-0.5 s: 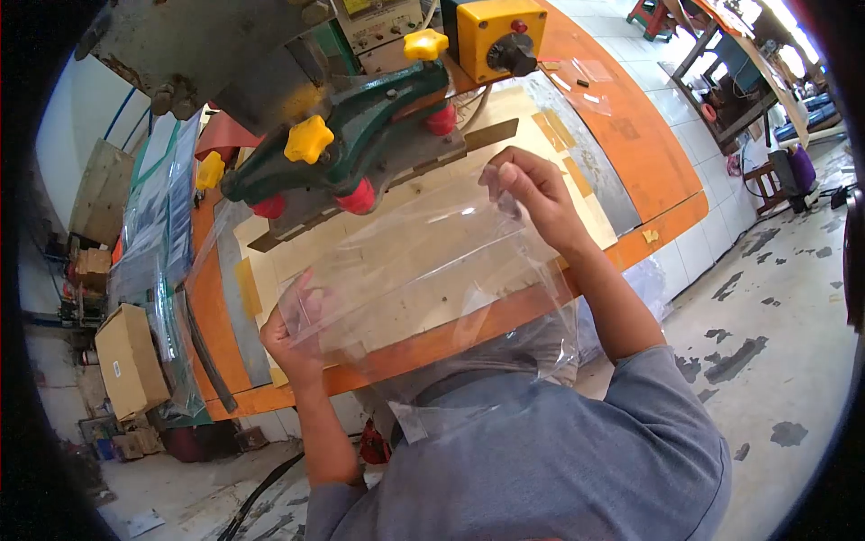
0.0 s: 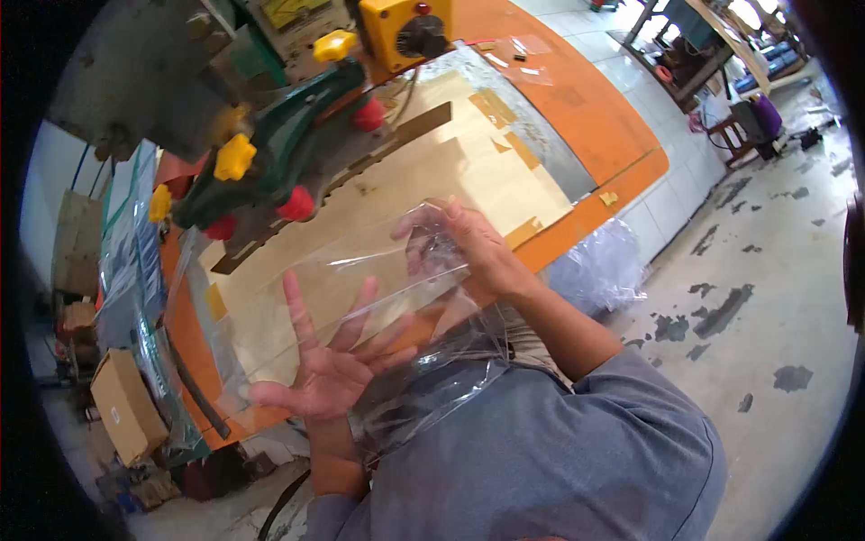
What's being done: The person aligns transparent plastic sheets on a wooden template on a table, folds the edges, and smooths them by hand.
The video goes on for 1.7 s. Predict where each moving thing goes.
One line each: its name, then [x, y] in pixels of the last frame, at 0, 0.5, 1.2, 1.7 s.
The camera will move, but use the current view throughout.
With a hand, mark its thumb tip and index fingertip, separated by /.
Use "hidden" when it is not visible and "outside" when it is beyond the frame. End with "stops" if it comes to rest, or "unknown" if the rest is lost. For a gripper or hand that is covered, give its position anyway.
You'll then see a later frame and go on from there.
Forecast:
transparent plastic cover: [365, 325] [340, 312] [325, 328] [630, 205]
left hand: [248, 393]/[299, 278] [292, 343]/[342, 268] [312, 379]/[409, 323] [325, 363]/[417, 330]
right hand: [450, 198]/[399, 233] [462, 295]/[408, 287] [442, 304]/[439, 289] [722, 201]/[718, 178]

